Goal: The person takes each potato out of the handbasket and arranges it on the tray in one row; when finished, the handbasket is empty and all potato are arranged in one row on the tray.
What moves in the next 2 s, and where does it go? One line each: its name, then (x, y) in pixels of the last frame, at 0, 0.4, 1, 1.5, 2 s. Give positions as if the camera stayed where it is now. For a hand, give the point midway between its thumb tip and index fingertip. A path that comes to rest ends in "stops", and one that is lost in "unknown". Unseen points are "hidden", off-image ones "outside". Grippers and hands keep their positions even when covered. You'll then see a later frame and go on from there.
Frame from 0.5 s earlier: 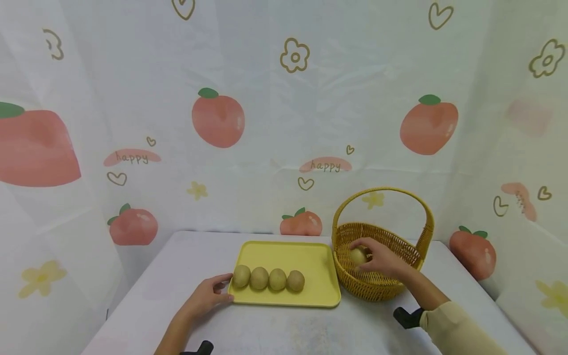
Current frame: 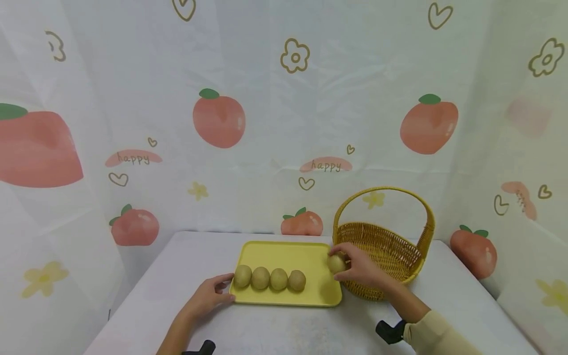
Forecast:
yellow-brown potato: (336, 263) (317, 281) stops
right hand: (329, 268) (310, 286) stops

